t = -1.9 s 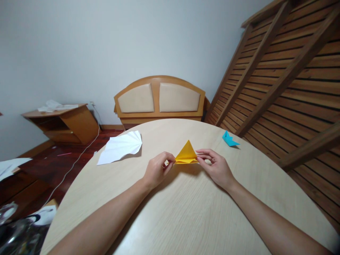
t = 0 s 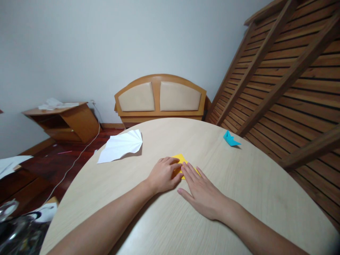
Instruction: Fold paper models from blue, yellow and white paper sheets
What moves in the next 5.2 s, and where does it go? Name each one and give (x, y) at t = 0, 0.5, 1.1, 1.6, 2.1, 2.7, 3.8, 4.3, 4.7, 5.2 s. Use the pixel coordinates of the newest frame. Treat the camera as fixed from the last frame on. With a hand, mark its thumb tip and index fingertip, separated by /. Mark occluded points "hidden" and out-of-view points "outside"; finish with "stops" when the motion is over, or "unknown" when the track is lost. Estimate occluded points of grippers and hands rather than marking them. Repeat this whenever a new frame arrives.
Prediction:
yellow folded paper: (181, 164) (188, 172) (186, 171) (184, 165) (186, 163) (183, 165) (185, 162) stops
left hand: (183, 173)/(184, 166) (183, 179)/(188, 167) (182, 181)/(184, 164) (180, 178)/(183, 170) (176, 164)/(180, 163) (176, 159)/(172, 152) (182, 180)/(183, 172) (180, 177)/(182, 174) (181, 175)/(181, 173) (179, 172)/(183, 169)
right hand: (177, 190)/(178, 169) (190, 172)/(184, 159) (187, 177)/(183, 160) (188, 174)/(180, 170) (192, 171)/(189, 163) (193, 163)/(186, 156) (190, 176)/(185, 174) (190, 177)/(186, 173) (191, 168)/(188, 169) (191, 163)/(187, 162)

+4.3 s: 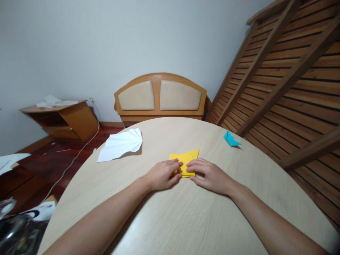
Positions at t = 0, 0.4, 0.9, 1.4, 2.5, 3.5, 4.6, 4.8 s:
yellow folded paper: (185, 161) (186, 160) (185, 161) (185, 162) (186, 160) (189, 159) (191, 165) (192, 163)
left hand: (180, 176)/(182, 174) (182, 174)/(181, 173) (179, 171)/(183, 169) (174, 174)/(175, 174) (172, 171)/(175, 164) (177, 160)/(175, 154) (187, 164)/(185, 157) (188, 166)/(186, 159)
right hand: (191, 177)/(186, 173) (191, 168)/(188, 169) (191, 162)/(188, 161) (193, 171)/(191, 172) (193, 169)/(187, 167) (197, 160)/(194, 158) (198, 162)/(192, 163) (198, 163)/(190, 165)

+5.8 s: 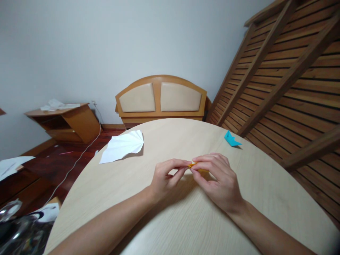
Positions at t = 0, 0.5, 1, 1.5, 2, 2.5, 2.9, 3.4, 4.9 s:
left hand: (186, 168)/(191, 166) (187, 168)/(192, 166) (185, 172)/(192, 171) (182, 170)/(190, 170) (186, 171)/(190, 170) (186, 170)/(191, 171) (186, 170)/(190, 170) (183, 169)/(188, 170) (183, 172)/(190, 173)

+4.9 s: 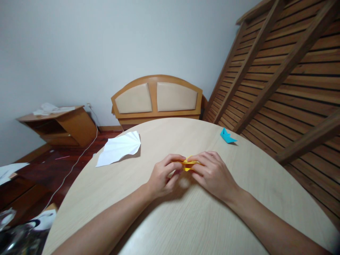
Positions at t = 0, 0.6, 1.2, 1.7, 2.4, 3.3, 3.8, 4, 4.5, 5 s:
left hand: (179, 170)/(186, 171) (184, 172)/(186, 165) (183, 165)/(188, 166) (184, 165)/(187, 166) (180, 169)/(182, 170) (171, 175)/(177, 176) (173, 170)/(179, 174) (179, 174)/(181, 170) (183, 170)/(180, 169) (179, 169)/(179, 172)
right hand: (191, 168)/(188, 169) (190, 167)/(187, 167) (190, 163)/(188, 163) (190, 164)/(187, 165) (190, 172)/(188, 159) (192, 174)/(186, 174) (197, 173)/(186, 173) (191, 170)/(185, 170) (188, 167)/(190, 169) (189, 168)/(190, 170)

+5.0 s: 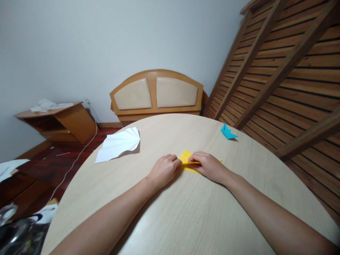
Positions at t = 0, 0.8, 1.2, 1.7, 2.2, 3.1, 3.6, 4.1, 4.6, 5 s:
yellow folded paper: (188, 161) (186, 163) (187, 158) (184, 157) (189, 157) stops
left hand: (178, 165)/(178, 168) (167, 164)/(175, 164) (174, 169)/(177, 166) (180, 161)/(177, 155) (178, 167)/(176, 166) (186, 182)/(183, 169) (185, 180)/(181, 169) (184, 178)/(179, 162) (185, 176)/(179, 169) (181, 175)/(182, 164)
right hand: (189, 164)/(189, 166) (191, 171)/(186, 169) (188, 169)/(185, 170) (192, 161)/(187, 161) (186, 166)/(185, 165) (189, 167)/(184, 166) (189, 167)/(186, 169) (189, 167)/(182, 169) (190, 170)/(183, 171) (189, 170)/(183, 170)

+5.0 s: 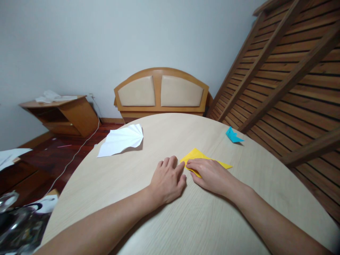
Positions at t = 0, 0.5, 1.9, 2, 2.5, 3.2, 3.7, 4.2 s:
yellow folded paper: (195, 157) (195, 163) (197, 164) (197, 163) (188, 163) (188, 164) (188, 162) (190, 159)
left hand: (185, 176)/(186, 165) (184, 178)/(187, 167) (178, 171)/(179, 160) (180, 172)/(182, 158) (177, 167)/(182, 165) (181, 173)/(186, 168) (172, 167)/(176, 166) (178, 171)/(180, 167)
right hand: (193, 172)/(187, 170) (195, 182)/(195, 167) (205, 180)/(201, 165) (205, 176)/(199, 166) (200, 168)/(194, 168) (199, 171)/(193, 169) (198, 176)/(194, 166) (190, 173)/(183, 169)

